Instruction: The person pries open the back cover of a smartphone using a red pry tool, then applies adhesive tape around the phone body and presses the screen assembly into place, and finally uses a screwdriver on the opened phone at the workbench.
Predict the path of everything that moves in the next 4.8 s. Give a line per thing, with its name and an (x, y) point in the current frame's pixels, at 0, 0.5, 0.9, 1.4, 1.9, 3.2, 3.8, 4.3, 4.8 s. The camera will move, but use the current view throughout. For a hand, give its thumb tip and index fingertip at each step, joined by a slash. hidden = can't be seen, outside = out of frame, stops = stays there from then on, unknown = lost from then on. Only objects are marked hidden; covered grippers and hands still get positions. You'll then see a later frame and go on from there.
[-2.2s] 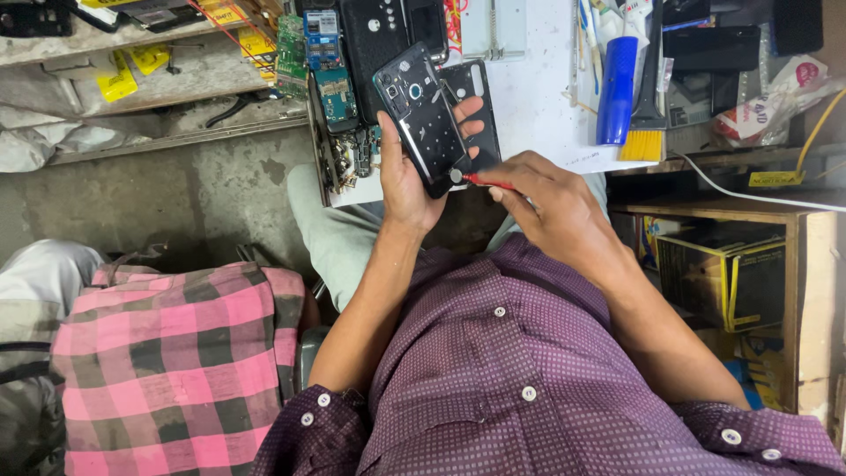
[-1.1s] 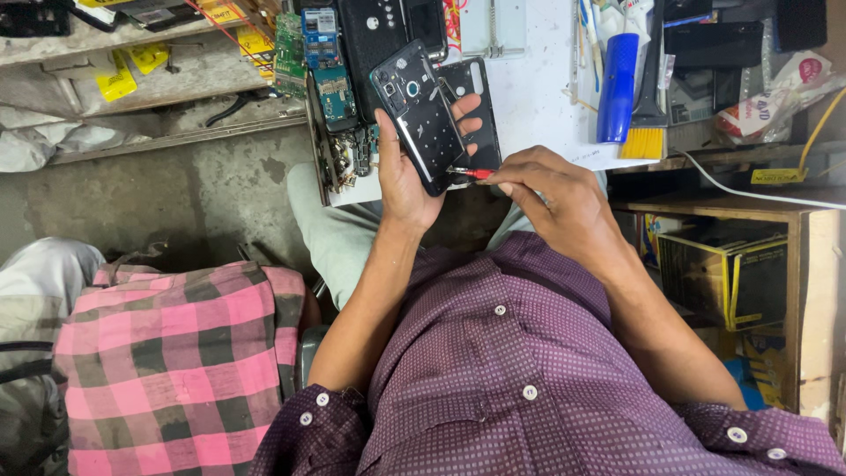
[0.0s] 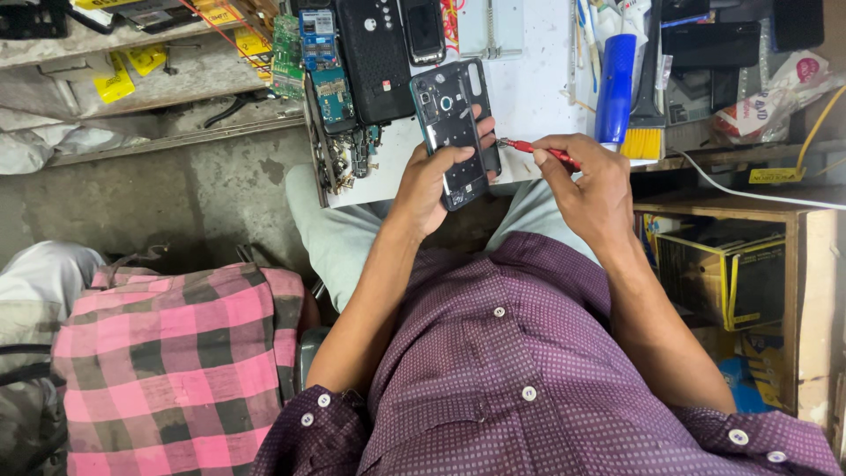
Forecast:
opened smartphone body: (449, 139) (450, 137) (434, 115) (437, 101) (437, 102) (441, 107) (438, 105) stops
red-handled screwdriver tool: (538, 149) (540, 149) (546, 169) (509, 190) (507, 189) (489, 187) (488, 183) (496, 183) (499, 181)
left hand: (465, 153)/(475, 111) (465, 153)/(475, 110) (379, 97)/(458, 71) (384, 89)/(459, 53) (389, 91)/(461, 58) (399, 98)/(462, 70) (395, 96)/(458, 66) stops
right hand: (539, 154)/(541, 142) (544, 154)/(544, 142) (548, 177)/(548, 163) (513, 199)/(515, 183) (510, 199)/(513, 185) (490, 198)/(491, 180) (499, 195)/(495, 183) (502, 193)/(498, 175) (504, 196)/(506, 159)

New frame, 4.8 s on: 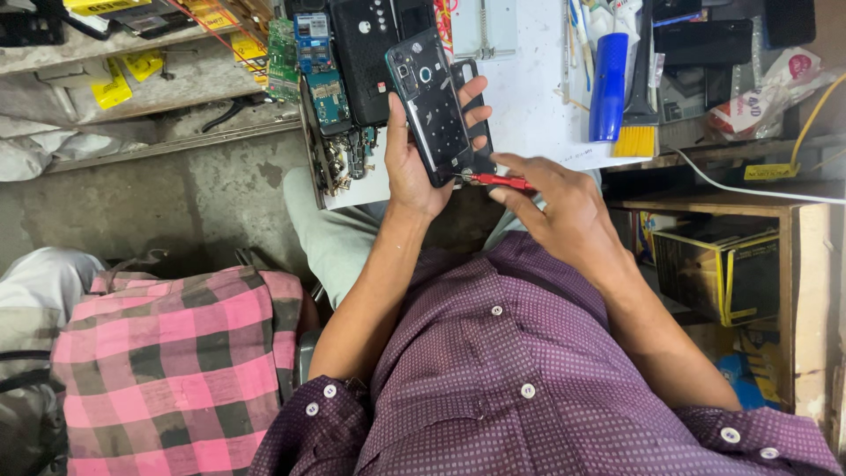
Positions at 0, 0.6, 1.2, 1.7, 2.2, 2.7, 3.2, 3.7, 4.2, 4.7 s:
opened smartphone body: (430, 107) (426, 108) (411, 138) (447, 138) (435, 123) (425, 114) stops
red-handled screwdriver tool: (494, 180) (491, 178) (541, 150) (522, 142) (544, 152) (505, 194) (505, 192) (484, 186) (495, 183) (497, 182)
left hand: (386, 100)/(451, 68) (382, 101)/(447, 70) (426, 170)/(438, 102) (461, 163)/(476, 107) (434, 117)/(463, 91) (374, 98)/(455, 77) (376, 102)/(452, 77) (390, 103)/(465, 85) (389, 103)/(461, 83) (384, 105)/(457, 84)
right hand: (500, 195)/(501, 158) (505, 190)/(498, 175) (543, 155)/(542, 143) (525, 148)/(523, 135) (543, 157)/(544, 145) (508, 202)/(510, 186) (506, 200)/(509, 184) (509, 207)/(492, 192) (495, 204)/(506, 171) (498, 195)/(501, 159)

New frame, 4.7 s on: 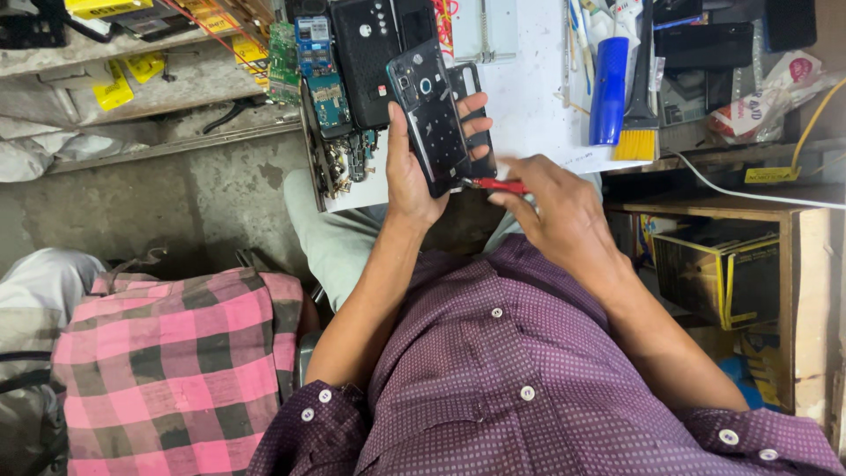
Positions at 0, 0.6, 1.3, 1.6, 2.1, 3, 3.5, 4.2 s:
opened smartphone body: (430, 118) (428, 117) (425, 118) (423, 117) (419, 117) (444, 137) (431, 122) (437, 106)
red-handled screwdriver tool: (497, 185) (498, 183) (499, 181) (495, 181) (502, 179) (524, 143) (536, 161) (495, 196)
left hand: (385, 108)/(458, 87) (386, 109)/(455, 87) (382, 109)/(451, 83) (379, 110)/(449, 82) (374, 110)/(444, 81) (456, 148)/(470, 111) (383, 99)/(458, 81) (388, 86)/(462, 55)
right hand: (498, 198)/(501, 162) (503, 198)/(508, 159) (507, 193)/(502, 170) (506, 191)/(502, 177) (516, 192)/(508, 175) (527, 148)/(525, 135) (538, 163)/(535, 152) (497, 204)/(495, 186)

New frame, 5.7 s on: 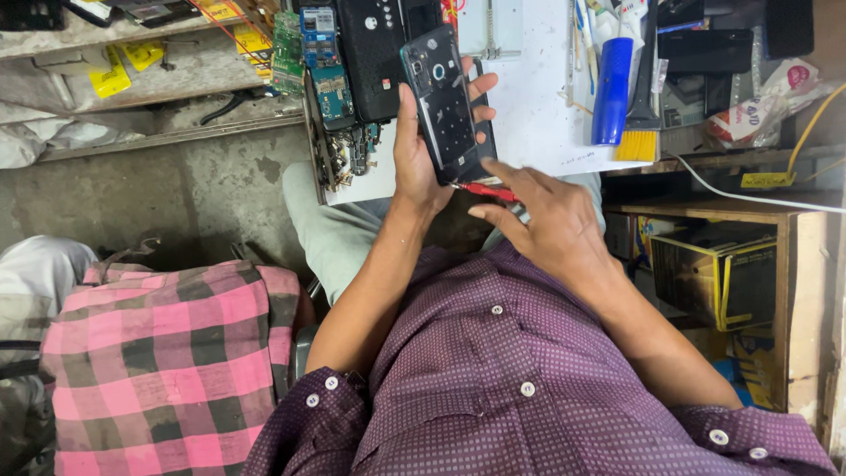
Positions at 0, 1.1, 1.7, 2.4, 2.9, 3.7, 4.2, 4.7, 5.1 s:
right hand: (483, 211)/(492, 169) (488, 199)/(482, 176) (492, 199)/(487, 167) (507, 199)/(497, 180) stops

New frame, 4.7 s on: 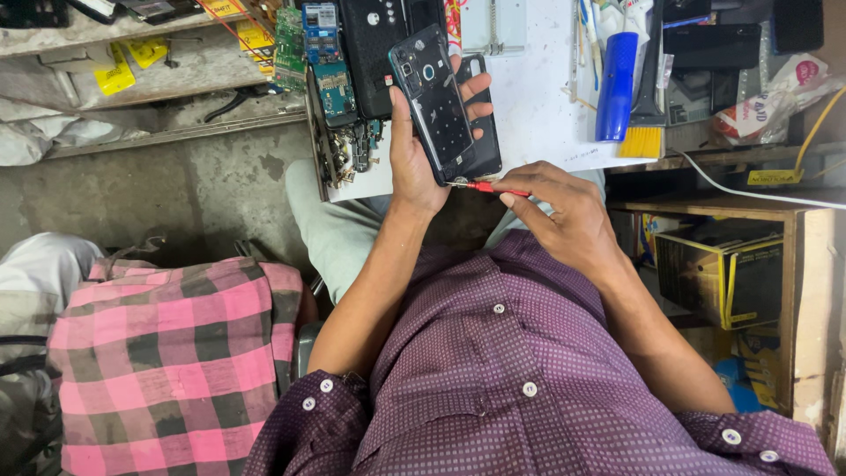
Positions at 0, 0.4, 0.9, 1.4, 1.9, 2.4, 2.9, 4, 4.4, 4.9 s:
opened smartphone body: (432, 104) (433, 104) (434, 103) (435, 102) (436, 103) (435, 104) (416, 142) (437, 142) (428, 133) (423, 111)
red-handled screwdriver tool: (492, 188) (492, 187) (493, 189) (498, 192) (496, 190) (497, 188) (542, 156) (541, 133) (555, 107) (556, 88)
left hand: (388, 94)/(453, 57) (391, 96)/(453, 57) (395, 97)/(455, 57) (396, 95)/(454, 57) (398, 97)/(457, 59) (393, 97)/(455, 58) (403, 120)/(448, 106) (440, 138)/(466, 107) (375, 99)/(462, 88) (369, 83)/(455, 67)
right hand: (506, 198)/(496, 180) (504, 198)/(495, 181) (503, 200)/(498, 173) (502, 202)/(496, 176) (496, 201)/(497, 178) (496, 198)/(494, 178) (535, 163)/(542, 143) (552, 153)/(541, 142) (569, 140)/(550, 125) (547, 114)/(542, 88)

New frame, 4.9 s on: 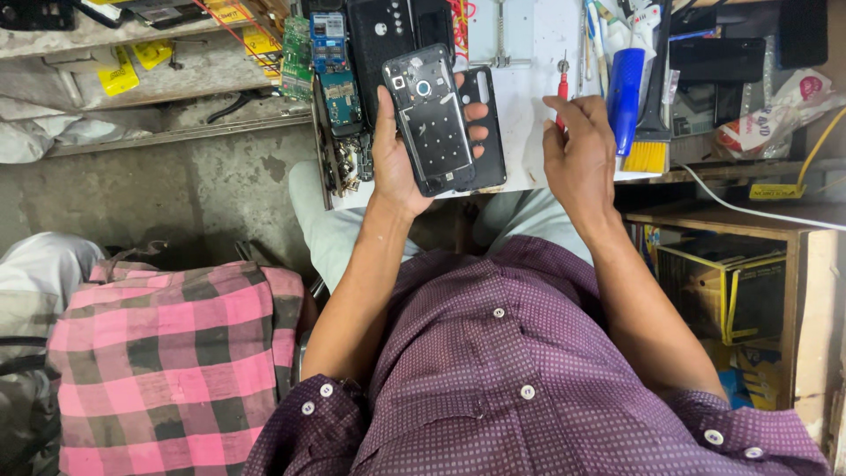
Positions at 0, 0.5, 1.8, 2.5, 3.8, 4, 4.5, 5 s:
opened smartphone body: (428, 120) (432, 109) (372, 115) (368, 122) (365, 122) (348, 123) stops
black phone back cover: (484, 127) (484, 127) (484, 127) (461, 133) (461, 132) (461, 131) (456, 125) (452, 117)
left hand: (374, 91)/(461, 77) (381, 72)/(468, 62) (311, 96)/(396, 67) (305, 104)/(389, 72) (302, 104)/(387, 68) (284, 110)/(367, 68) (282, 115)/(360, 72) (282, 118)/(360, 75)
right hand: (551, 124)/(547, 98) (557, 124)/(548, 99) (528, 127)/(527, 100) (473, 178)/(482, 122) (481, 117)/(484, 57) (475, 196)/(472, 116) (470, 189)/(469, 123) (461, 180)/(463, 113)

